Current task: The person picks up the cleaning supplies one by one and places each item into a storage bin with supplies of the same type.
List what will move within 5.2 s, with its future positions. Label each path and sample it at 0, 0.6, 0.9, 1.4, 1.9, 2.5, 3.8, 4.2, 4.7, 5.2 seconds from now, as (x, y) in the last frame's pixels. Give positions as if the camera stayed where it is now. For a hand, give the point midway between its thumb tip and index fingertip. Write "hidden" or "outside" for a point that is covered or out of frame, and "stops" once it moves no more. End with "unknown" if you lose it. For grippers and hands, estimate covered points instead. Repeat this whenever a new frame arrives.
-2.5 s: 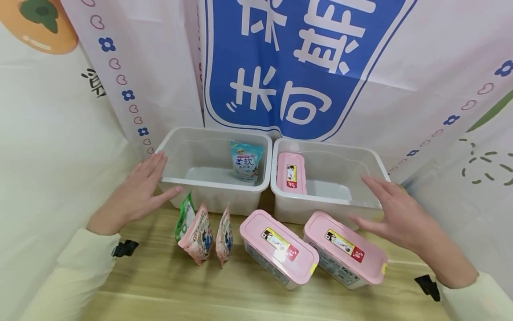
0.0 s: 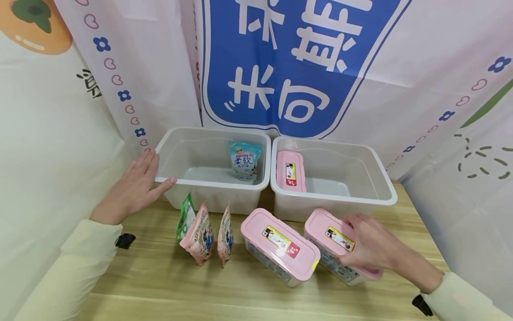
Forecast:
plastic tub with pink lid: (341, 247) (347, 247) (350, 248) (355, 246) (360, 239) (363, 229) (358, 183) (357, 170) (354, 157) (348, 148)
right hand: (333, 242) (338, 243) (340, 244) (345, 244) (346, 234) (350, 222) (347, 171) (344, 161) (340, 148) (337, 136)

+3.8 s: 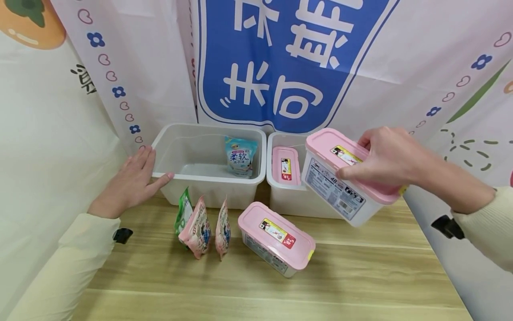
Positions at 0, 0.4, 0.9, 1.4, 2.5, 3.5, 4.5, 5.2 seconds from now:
plastic tub with pink lid: (350, 176) (349, 164) (347, 151) (341, 143) (330, 149) (322, 160) (318, 165) (316, 167)
right hand: (339, 164) (337, 155) (333, 142) (330, 131) (319, 135) (311, 153) (308, 164) (304, 167)

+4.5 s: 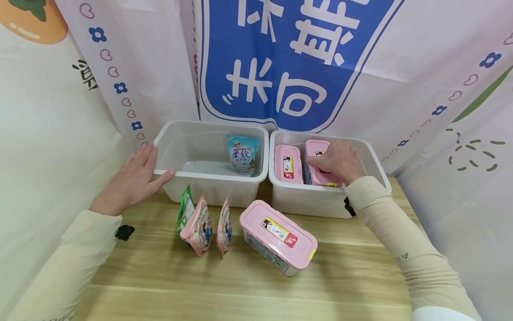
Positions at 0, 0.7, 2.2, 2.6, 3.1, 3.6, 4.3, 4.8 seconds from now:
right hand: (310, 162) (307, 166) (305, 168) (305, 169) (307, 168) (312, 165) (300, 184) (287, 205)

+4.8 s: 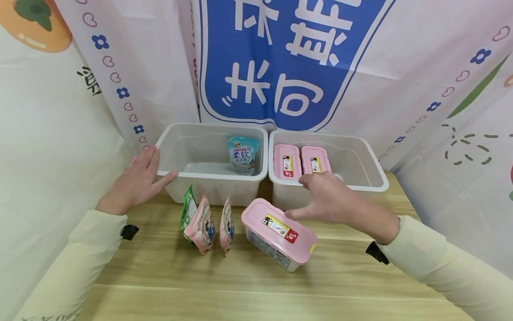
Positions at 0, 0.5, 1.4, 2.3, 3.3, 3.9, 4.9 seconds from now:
plastic tub with pink lid: (278, 235) (278, 235) (277, 234) (277, 234) (290, 228) (301, 216) (321, 191)
right hand: (286, 202) (280, 228) (270, 234) (272, 233) (283, 223) (295, 212) (311, 185)

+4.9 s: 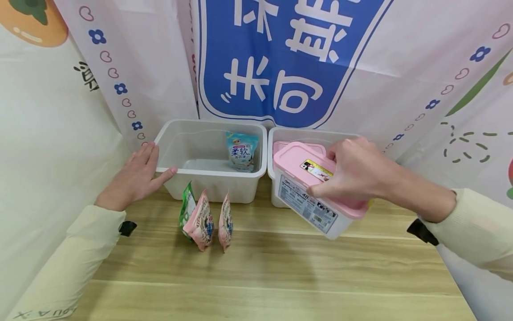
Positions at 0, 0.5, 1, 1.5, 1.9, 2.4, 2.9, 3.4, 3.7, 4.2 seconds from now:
plastic tub with pink lid: (320, 188) (333, 175) (343, 170) (355, 164) (363, 160) (373, 154) (372, 146) (366, 146) stops
right hand: (310, 183) (320, 166) (331, 161) (343, 154) (350, 151) (360, 144) (362, 135) (355, 133) (352, 131) (351, 131)

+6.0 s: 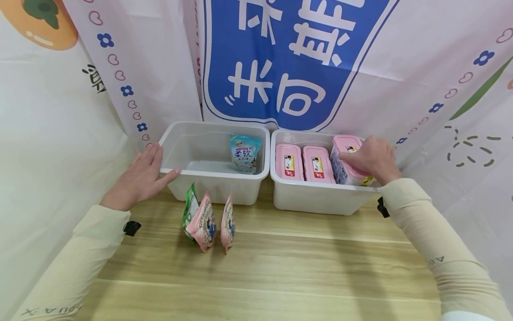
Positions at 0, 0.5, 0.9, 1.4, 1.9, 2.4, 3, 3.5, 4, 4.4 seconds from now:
right hand: (342, 158) (340, 160) (339, 161) (337, 164) (336, 169) (336, 169) (335, 170) (340, 170) (354, 160) (354, 166)

